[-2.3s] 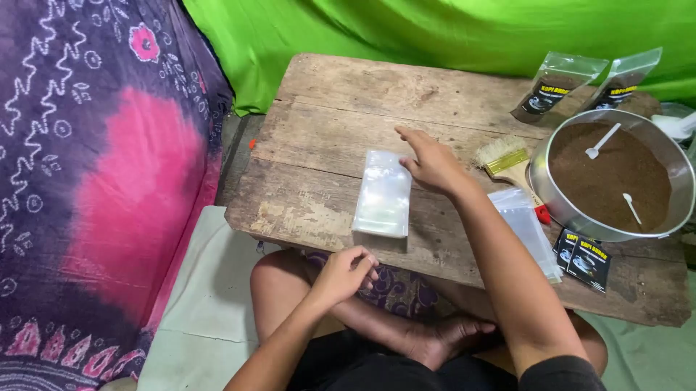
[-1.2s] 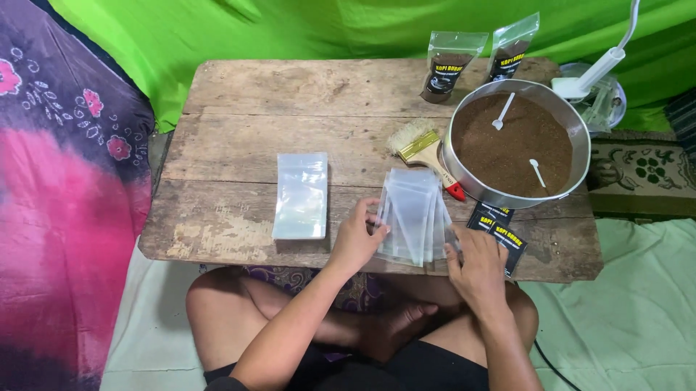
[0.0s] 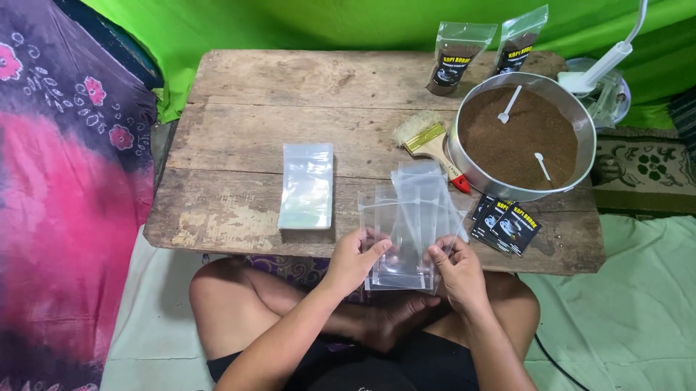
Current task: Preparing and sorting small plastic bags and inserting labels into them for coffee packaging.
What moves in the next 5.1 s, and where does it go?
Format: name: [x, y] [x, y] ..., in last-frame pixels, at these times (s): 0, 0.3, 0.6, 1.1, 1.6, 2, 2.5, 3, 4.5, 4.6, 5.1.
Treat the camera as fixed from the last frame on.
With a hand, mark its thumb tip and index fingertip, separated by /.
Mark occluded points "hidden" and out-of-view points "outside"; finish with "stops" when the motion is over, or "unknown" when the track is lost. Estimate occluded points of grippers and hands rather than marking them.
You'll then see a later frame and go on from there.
small bunch of clear zip bags: [400, 241] [375, 229] [373, 228] [387, 232] [374, 231] [388, 256] [376, 283] [217, 226] [204, 202] [200, 203] [232, 198]
left hand: [394, 244]/[393, 241] [370, 232]/[370, 232] [367, 233]/[368, 230] [367, 238]/[366, 235] [355, 241]/[354, 237] [362, 263]/[361, 250] [368, 288]/[363, 266] [190, 239]/[194, 237] [189, 213]/[172, 199] [181, 211]/[164, 195] [212, 196]/[221, 182]
right hand: [429, 245]/[433, 250] [432, 237]/[459, 209] [447, 234]/[464, 205] [444, 231]/[451, 220] [457, 222]/[462, 221] [415, 285]/[398, 276] [398, 262]/[410, 237] [257, 216]/[248, 203] [235, 206]/[230, 189] [238, 208]/[232, 192] [278, 188]/[265, 184]

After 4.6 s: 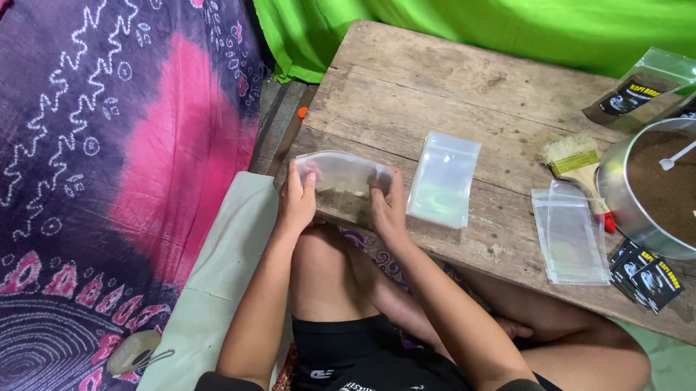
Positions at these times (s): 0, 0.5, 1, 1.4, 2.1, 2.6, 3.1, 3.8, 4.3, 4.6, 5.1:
small bunch of clear zip bags: [344, 174] [425, 182] [447, 179] [449, 179] [503, 177] [449, 188] hidden hidden hidden hidden hidden
small bunch of clear zip bags: [570, 234] [570, 234] [570, 234] [570, 234] [570, 234] [570, 234] [570, 234] [576, 244] [558, 281] [543, 285] [539, 299]
left hand: [313, 175]/[300, 155] [404, 175]/[420, 164] [419, 191]/[415, 178] [413, 186]/[417, 175] [428, 228]/[434, 217] [408, 204]/[419, 193] [402, 199]/[416, 182] [569, 247]/[549, 200] [543, 267]/[531, 235] [522, 273]/[522, 255] [506, 279]/[511, 270]
right hand: [375, 187]/[374, 171] [457, 183]/[448, 176] [464, 193]/[475, 178] [467, 187]/[475, 178] [523, 196]/[523, 192] [473, 197]/[484, 188] [491, 212]/[493, 200] [559, 279]/[572, 263] [573, 288]/[567, 285] [577, 296]/[560, 292] [574, 307]/[564, 311]

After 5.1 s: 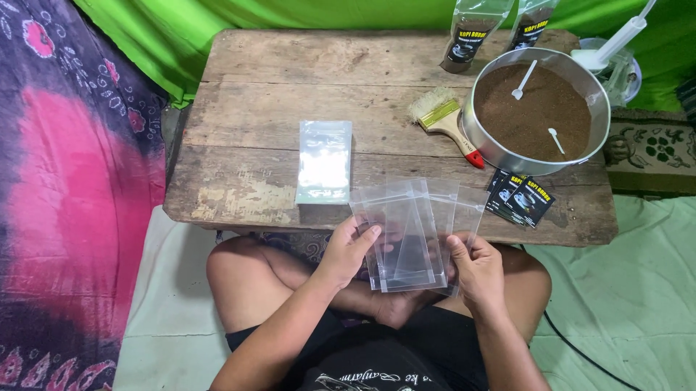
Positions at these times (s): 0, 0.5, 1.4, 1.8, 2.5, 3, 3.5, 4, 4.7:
thick stack of clear plastic bags: [324, 163] [324, 163] [324, 163] [324, 163] [324, 163] [324, 163] [323, 165] [331, 176] [353, 177]
small bunch of clear zip bags: [413, 236] [410, 233] [450, 208] [435, 196] [434, 195] [316, 162] hidden hidden hidden
left hand: [378, 226]/[385, 218] [366, 227]/[377, 214] [437, 190]/[442, 188] [325, 173]/[324, 162] [295, 178]/[286, 177] [266, 174]/[292, 162] [304, 190]/[296, 168] [299, 194]/[303, 171] [331, 184]/[319, 157]
right hand: [448, 235]/[444, 241] [480, 234]/[458, 227] [453, 220]/[459, 197] [461, 201]/[465, 201] [464, 202]/[467, 196] [342, 140]/[337, 126] [339, 142]/[334, 121] [346, 163]/[348, 141] [367, 197]/[392, 158]

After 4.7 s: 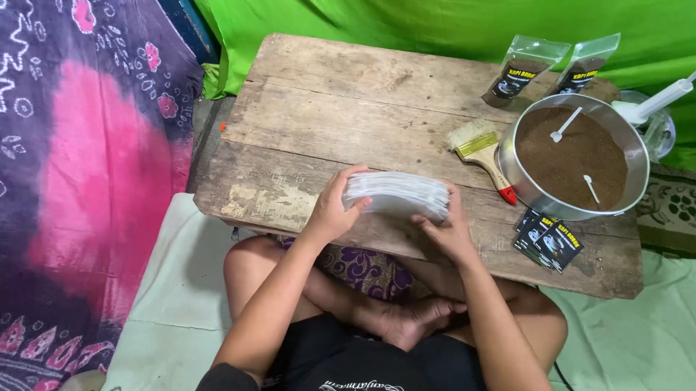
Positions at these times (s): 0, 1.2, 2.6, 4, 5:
left hand: [373, 199]/[366, 169] [365, 207]/[358, 175] [364, 207]/[359, 178] [329, 184]/[349, 156] [378, 203]/[351, 178]
right hand: [407, 217]/[436, 181] [435, 226]/[458, 167] [413, 226]/[456, 164] [405, 220]/[425, 188] [408, 216]/[440, 170]

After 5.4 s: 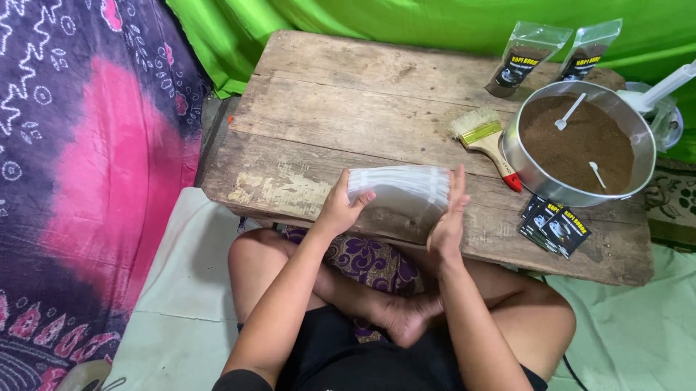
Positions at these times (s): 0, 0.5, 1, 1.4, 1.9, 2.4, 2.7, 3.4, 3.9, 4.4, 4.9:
thick stack of clear plastic bags: [399, 189] [389, 185] [384, 183] [390, 186] [393, 186] [396, 187] [396, 188] [391, 188] [392, 183] [392, 183] [398, 186]
left hand: [377, 195]/[354, 171] [378, 194]/[351, 169] [377, 201]/[385, 147] [366, 195]/[375, 179] [363, 188]/[372, 182] [369, 190]/[374, 181] [368, 184]/[372, 182] [372, 199]/[363, 161] [368, 191]/[356, 172] [364, 189]/[344, 166] [370, 194]/[361, 172]
right hand: [469, 196]/[460, 162] [393, 169]/[416, 121] [392, 193]/[393, 173] [401, 197]/[403, 160] [407, 201]/[411, 179] [417, 202]/[415, 173] [414, 207]/[423, 176] [413, 205]/[419, 190] [416, 202]/[422, 187] [415, 201]/[423, 193] [415, 204]/[434, 168]

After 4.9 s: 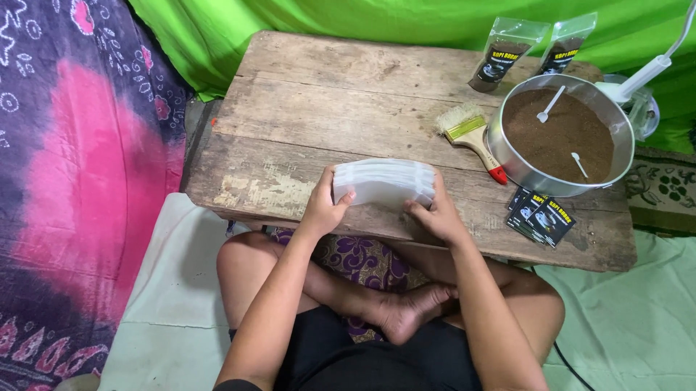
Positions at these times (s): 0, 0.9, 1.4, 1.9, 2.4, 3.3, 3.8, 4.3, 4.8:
thick stack of clear plastic bags: [384, 184] [322, 169] [264, 141] [250, 139] [244, 141] stops
bunch of black coffee labels: [539, 217] [539, 217] [539, 217] [539, 217] [539, 217] [529, 215] [483, 256] [435, 248] [419, 262]
left hand: [355, 193]/[346, 171] [298, 189]/[278, 174] [241, 171]/[228, 168] [225, 166]/[204, 162] [339, 225]/[346, 219] [535, 222]/[532, 183] [488, 244]/[480, 214] [399, 227]/[397, 235] [409, 274]/[401, 260]
right hand: [401, 201]/[419, 164] [346, 156]/[337, 135] [267, 119]/[267, 105] [268, 95]/[268, 79] [471, 247]/[468, 233] [537, 233]/[551, 212] [498, 266]/[493, 254] [443, 254]/[440, 241] [419, 267]/[426, 257]

